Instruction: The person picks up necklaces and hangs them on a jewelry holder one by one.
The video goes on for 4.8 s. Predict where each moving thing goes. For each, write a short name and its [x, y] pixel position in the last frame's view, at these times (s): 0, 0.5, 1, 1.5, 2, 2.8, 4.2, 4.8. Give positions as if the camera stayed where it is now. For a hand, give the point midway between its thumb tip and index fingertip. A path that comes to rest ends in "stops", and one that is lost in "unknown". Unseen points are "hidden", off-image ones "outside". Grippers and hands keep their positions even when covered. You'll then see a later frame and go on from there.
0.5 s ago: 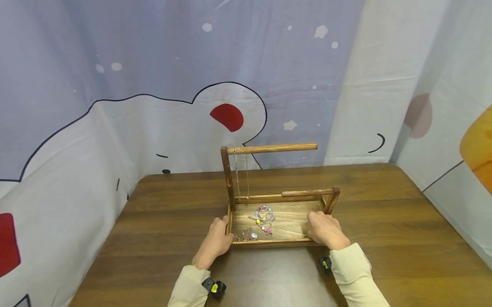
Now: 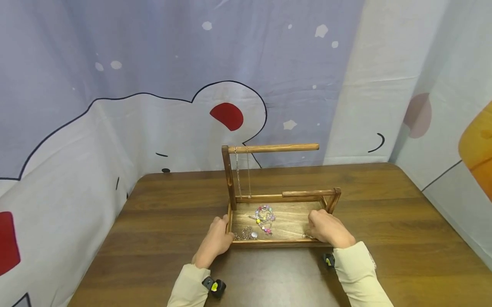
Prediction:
thin gold chain necklace: [307, 235] [307, 235] [308, 236] [304, 230] [296, 229] [285, 228] [280, 211] [277, 199]
right hand: [312, 227] [308, 227] [311, 227] [301, 217] [292, 215] [281, 219] [275, 189] [274, 178]

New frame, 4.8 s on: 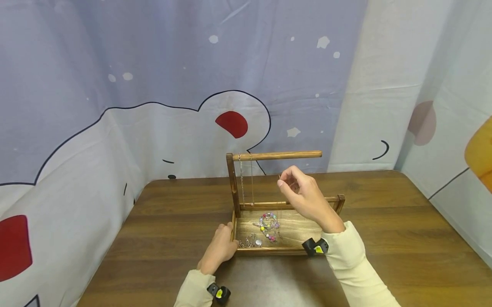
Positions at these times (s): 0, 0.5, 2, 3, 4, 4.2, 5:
thin gold chain necklace: [281, 205] [281, 200] [301, 193] [318, 181] [314, 181] [315, 182] [310, 181]
right hand: [277, 184] [280, 177] [304, 170] [320, 157] [314, 155] stops

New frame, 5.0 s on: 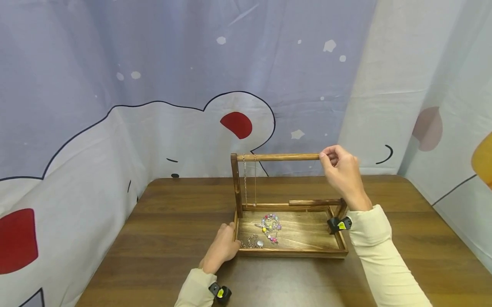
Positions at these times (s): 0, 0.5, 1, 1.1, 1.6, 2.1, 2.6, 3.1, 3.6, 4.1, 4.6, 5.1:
thin gold chain necklace: [314, 183] [306, 186] [296, 186] [294, 186] [285, 185] [277, 185] [271, 185] [267, 185] stops
right hand: [318, 155] [306, 162] [295, 164] [293, 165] [284, 165] [275, 165] [268, 168] [265, 173] [266, 180] [269, 193] [266, 213] [263, 231]

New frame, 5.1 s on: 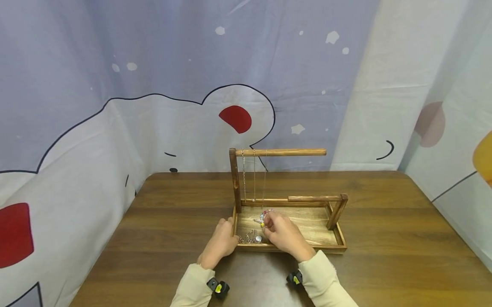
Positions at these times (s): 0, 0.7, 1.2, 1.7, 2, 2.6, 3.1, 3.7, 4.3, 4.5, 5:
colorful beaded necklace: [264, 220] [267, 220] [267, 220] [265, 223] [263, 224] [263, 227] [269, 224] [269, 217] [270, 207] [271, 205] [273, 197]
right hand: [261, 227] [263, 234] [262, 236] [264, 236] [264, 231] [266, 221] [269, 213] [271, 197] [273, 181] [274, 178] [276, 172]

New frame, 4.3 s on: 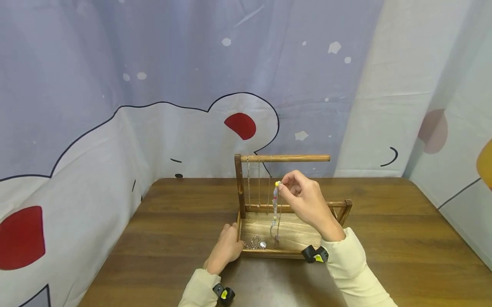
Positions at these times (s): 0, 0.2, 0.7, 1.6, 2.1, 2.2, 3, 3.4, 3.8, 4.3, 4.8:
colorful beaded necklace: [275, 211] [276, 208] [277, 201] [295, 195] [309, 192] [311, 191] [325, 185] [327, 181] [319, 177] [317, 177] [306, 180]
right hand: [277, 186] [279, 182] [280, 177] [297, 169] [313, 167] [316, 167] [332, 157] [331, 151] [328, 148] [322, 147] [309, 151]

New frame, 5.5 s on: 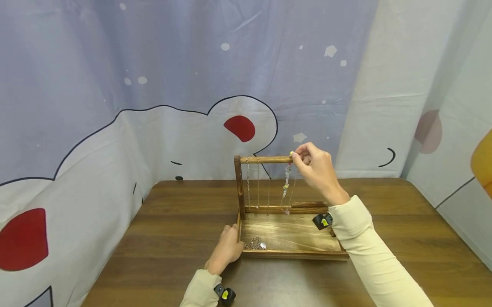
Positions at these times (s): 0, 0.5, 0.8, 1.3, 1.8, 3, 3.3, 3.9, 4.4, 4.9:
right hand: [290, 155] [283, 158] [281, 162] [284, 171] [285, 178] [262, 220] [255, 232] [258, 240] [262, 238] [268, 237]

